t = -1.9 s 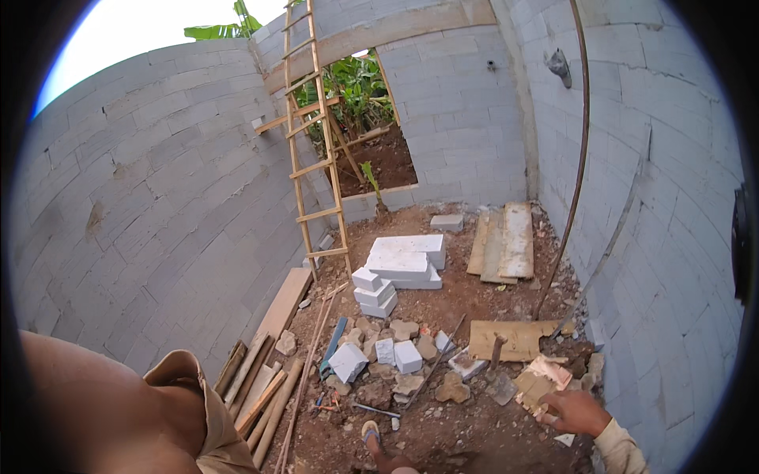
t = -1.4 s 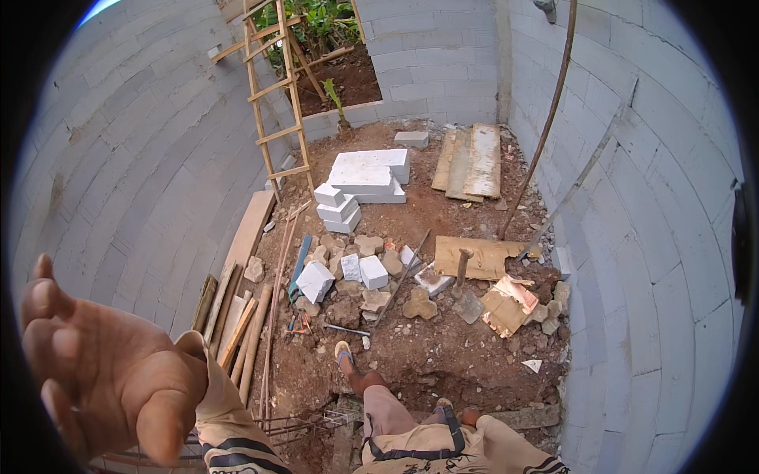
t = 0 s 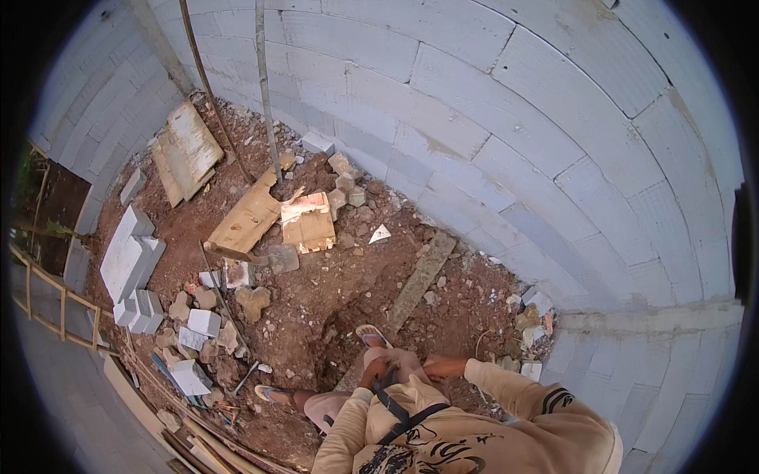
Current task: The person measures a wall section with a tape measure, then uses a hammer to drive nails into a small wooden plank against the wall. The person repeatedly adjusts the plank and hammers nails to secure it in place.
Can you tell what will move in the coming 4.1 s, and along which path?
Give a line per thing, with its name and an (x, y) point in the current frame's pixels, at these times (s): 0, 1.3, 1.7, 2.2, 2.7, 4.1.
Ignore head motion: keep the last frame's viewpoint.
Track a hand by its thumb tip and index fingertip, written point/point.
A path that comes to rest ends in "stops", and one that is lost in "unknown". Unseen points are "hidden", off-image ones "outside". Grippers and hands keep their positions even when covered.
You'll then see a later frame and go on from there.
left hand: (393, 364)/(393, 358) (391, 341)/(382, 345) (384, 344)/(382, 347) (389, 366)/(384, 366) (388, 373)/(379, 372) (265, 341)/(269, 340)
right hand: (424, 373)/(431, 379) (393, 360)/(389, 360) (393, 357)/(388, 359) (389, 378)/(382, 382) (382, 383)/(378, 379) (305, 353)/(305, 351)

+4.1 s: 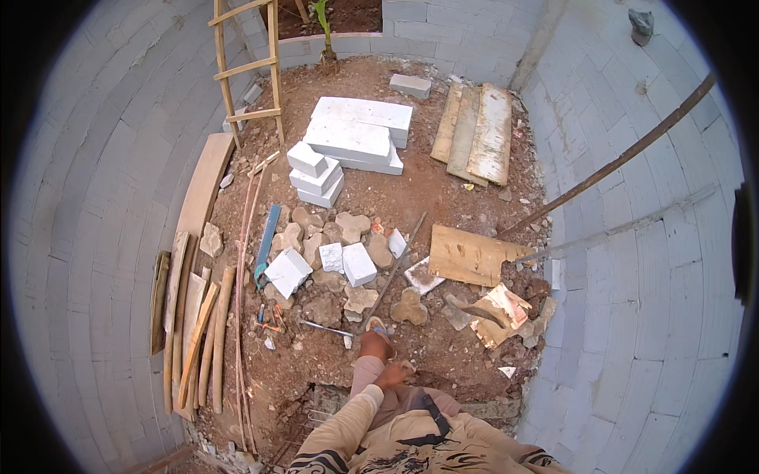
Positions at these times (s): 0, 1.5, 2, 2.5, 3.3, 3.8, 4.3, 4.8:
small wooden plank: hidden (523, 104) (523, 104) (523, 104) (523, 104) (525, 99) (521, 60) (536, 41)
left hand: (410, 370)/(409, 368) (421, 111)/(421, 116) (446, 108)/(445, 114) (456, 20)/(454, 23) (457, 92)/(455, 96) (463, 85)/(460, 89) (506, 65)/(507, 72) (534, 54)/(533, 57)
right hand: (423, 408)/(420, 403) (501, 183)/(497, 183) (549, 134)/(543, 137) outside (521, 114)/(523, 113) (518, 111)/(519, 110) (520, 67)/(517, 70) (528, 42)/(527, 49)

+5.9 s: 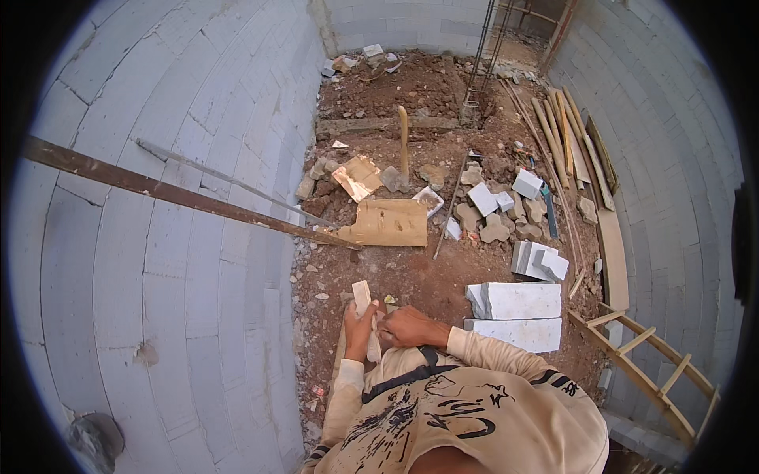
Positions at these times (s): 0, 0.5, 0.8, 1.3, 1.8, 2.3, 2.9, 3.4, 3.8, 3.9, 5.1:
small wooden plank: (366, 320) (369, 246) (353, 200) (358, 177) (382, 149) (388, 145) (390, 150) (380, 158) (379, 162) (373, 159) (386, 66)
left hand: (374, 301)/(370, 303) (365, 231)/(366, 224) (345, 181)/(351, 186) (350, 163)/(354, 170) (363, 125)/(376, 137) (373, 124)/(389, 140) (379, 137)/(380, 158) (375, 150)/(382, 157) (372, 142)/(377, 154) (370, 139)/(374, 155) (390, 65)/(385, 77)
right hand: (384, 333)/(389, 328) (376, 284)/(387, 244) (364, 230)/(370, 205) (371, 201)/(373, 182) (377, 175)/(385, 163) (378, 170)/(387, 162) (382, 172)/(392, 174) (386, 166)/(394, 167) (386, 165)/(390, 169) (380, 166)/(385, 171) (448, 47)/(453, 49)

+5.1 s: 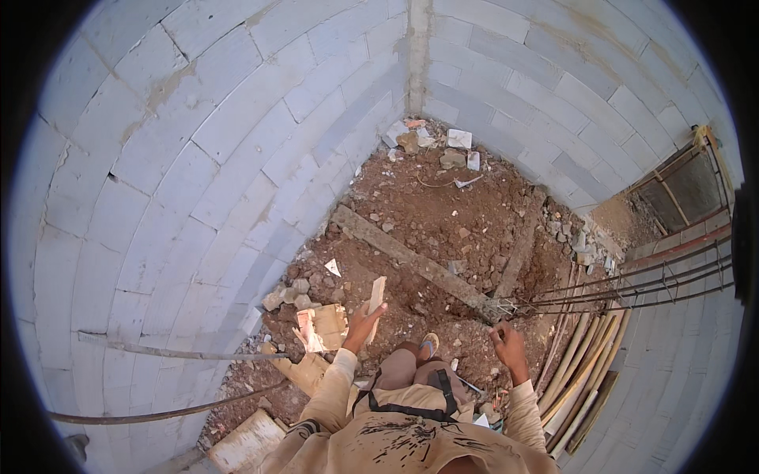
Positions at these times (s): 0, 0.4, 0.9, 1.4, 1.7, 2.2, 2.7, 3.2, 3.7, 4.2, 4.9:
small wooden plank: (375, 307) (357, 268) (352, 209) (345, 190) (346, 200) (348, 209) (350, 204) (354, 205) (361, 202) (344, 232) (339, 227)
broken white concrete block: (394, 134) (394, 134) (394, 134) (394, 134) (394, 134) (397, 135) (384, 152) (384, 163) (382, 166) (374, 175) (391, 180)
left hand: (382, 307)/(376, 304) (361, 265)/(360, 265) (353, 205)/(354, 211) (351, 191)/(345, 192) (352, 204)/(345, 203) (353, 213)/(346, 211) (355, 209)/(348, 205) (360, 210)/(352, 207) (366, 205)/(359, 205) (351, 232)/(344, 234) (346, 228)/(339, 229)
right hand: (488, 331)/(494, 332) (467, 275)/(473, 277) (443, 212)/(446, 215) (431, 175)/(436, 170) (415, 146)/(421, 146) (397, 121)/(400, 120) (385, 161)/(380, 159) (385, 165)/(383, 169) (396, 179)/(385, 171) (389, 177)/(372, 169) (405, 186)/(392, 182)

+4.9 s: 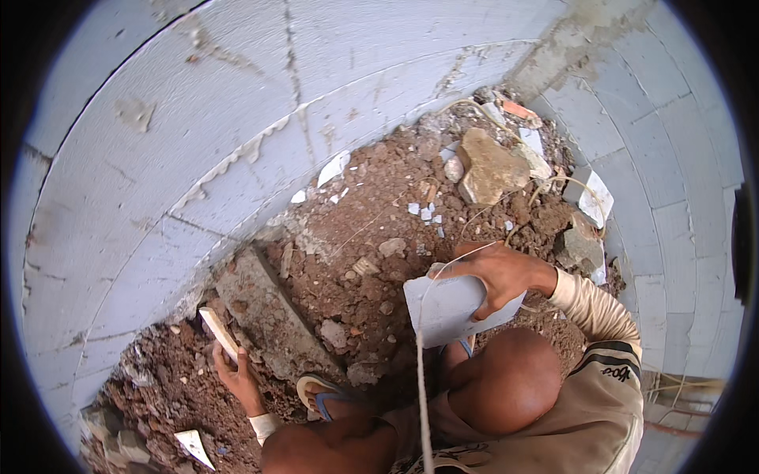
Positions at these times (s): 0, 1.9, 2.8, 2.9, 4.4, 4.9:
small wooden plank: (221, 335) (284, 317) hidden hidden hidden hidden
broken white concrete block: (457, 308) (573, 356) stops
thin white string line: (420, 338) (433, 209) hidden hidden (721, 268) (664, 84)
left hand: (238, 349)/(221, 338) (274, 339)/(253, 322) unknown
right hand: (479, 317)/(438, 275) (352, 202)/(351, 197) (644, 281)/(644, 262) (662, 307)/(673, 294) unknown

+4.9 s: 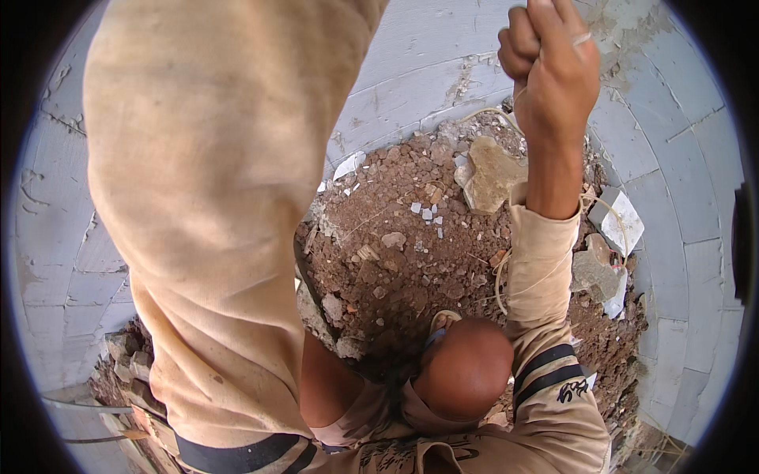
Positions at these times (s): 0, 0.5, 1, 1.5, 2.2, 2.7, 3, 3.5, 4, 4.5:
thin white string line: (580, 40) (523, 125) (493, 164) (495, 406) (524, 366) (514, 337) (531, 332) (509, 298) (523, 325) hidden
right hand: outside (509, 242)/(502, 237) (494, 362)/(498, 352) outside (561, 338)/(539, 324) (523, 325)/(516, 317) (521, 348)/(534, 323) (550, 382)/(524, 375) (603, 382)/(607, 376) (483, 267)/(477, 257)

